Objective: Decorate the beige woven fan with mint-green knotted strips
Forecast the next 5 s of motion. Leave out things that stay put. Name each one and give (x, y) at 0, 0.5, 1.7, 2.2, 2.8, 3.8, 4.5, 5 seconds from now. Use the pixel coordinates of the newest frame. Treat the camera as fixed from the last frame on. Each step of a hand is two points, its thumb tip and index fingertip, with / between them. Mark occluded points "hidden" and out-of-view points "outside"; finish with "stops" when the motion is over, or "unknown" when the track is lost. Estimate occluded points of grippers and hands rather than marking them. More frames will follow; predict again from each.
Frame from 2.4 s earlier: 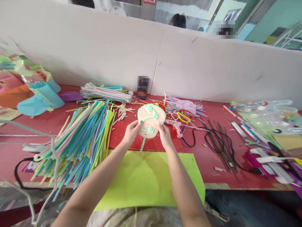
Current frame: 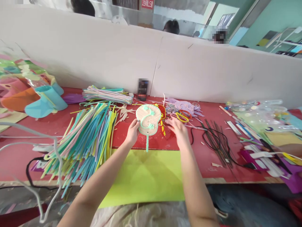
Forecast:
beige woven fan with mint-green handle: (148, 120) (148, 130) (143, 134) stops
left hand: (141, 122)/(141, 122) (139, 127)/(139, 126) (139, 132)/(139, 132) (138, 134)/(141, 132) (139, 136)/(141, 133) (144, 130)/(144, 131) stops
right hand: (174, 121)/(173, 117) (153, 124)/(151, 122) (151, 135)/(145, 128) (151, 134)/(146, 128) (151, 134)/(146, 128) stops

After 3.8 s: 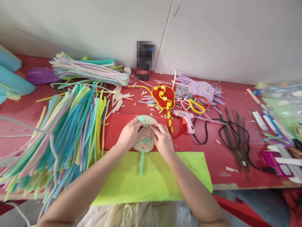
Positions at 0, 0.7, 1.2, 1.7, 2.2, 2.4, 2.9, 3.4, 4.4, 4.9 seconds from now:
left hand: (144, 128)/(144, 129) (142, 128)/(143, 128) (144, 127)/(145, 127) (139, 126)/(142, 126) (138, 131)/(137, 131) (138, 130)/(137, 131) (138, 129)/(138, 129) (138, 130)/(137, 130) (136, 122)/(138, 116) (138, 131)/(141, 129)
right hand: (153, 132)/(148, 124) (154, 132)/(147, 124) (153, 131)/(149, 123) (154, 132)/(147, 126) (153, 132)/(148, 125) (153, 131)/(149, 126) (153, 131)/(149, 126) (153, 131)/(149, 126) (150, 128)/(150, 127) (151, 130)/(151, 130)

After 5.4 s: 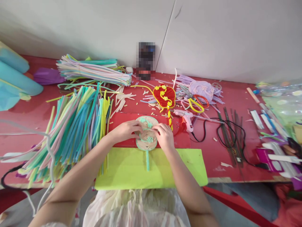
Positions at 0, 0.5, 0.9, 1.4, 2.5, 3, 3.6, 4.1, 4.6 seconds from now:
left hand: (141, 136)/(143, 135) (142, 137)/(142, 133) (141, 137)/(141, 132) (141, 132)/(142, 131) (139, 133)/(142, 129) (141, 132)/(144, 128) (140, 132)/(144, 129) (141, 132)/(142, 131) (140, 131)/(140, 131)

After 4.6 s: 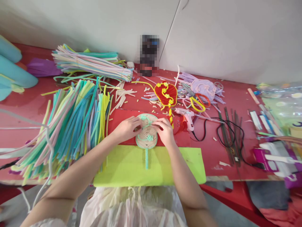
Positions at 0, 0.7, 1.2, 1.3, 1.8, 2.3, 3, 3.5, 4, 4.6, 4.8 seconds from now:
left hand: (140, 129)/(141, 129) (143, 128)/(143, 128) (143, 127)/(143, 127) (144, 126)/(144, 126) (146, 127)/(145, 127) (146, 127)/(145, 127) (141, 130)/(140, 129) (141, 130)/(140, 128) stops

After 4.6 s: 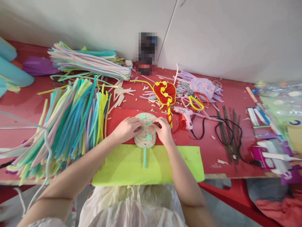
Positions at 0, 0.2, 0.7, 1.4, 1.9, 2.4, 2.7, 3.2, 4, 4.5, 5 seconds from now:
left hand: (142, 129)/(142, 128) (142, 129)/(143, 129) (140, 126)/(144, 125) (140, 125)/(143, 125) (142, 128)/(145, 126) (143, 130)/(147, 127) (143, 130)/(147, 129) (143, 129)/(147, 128) stops

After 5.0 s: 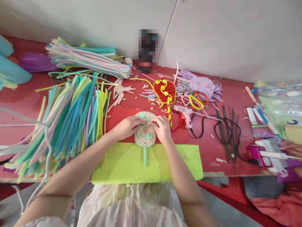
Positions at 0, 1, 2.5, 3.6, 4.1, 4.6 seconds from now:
left hand: (142, 126)/(148, 124) (143, 127)/(145, 125) (146, 126)/(143, 127) stops

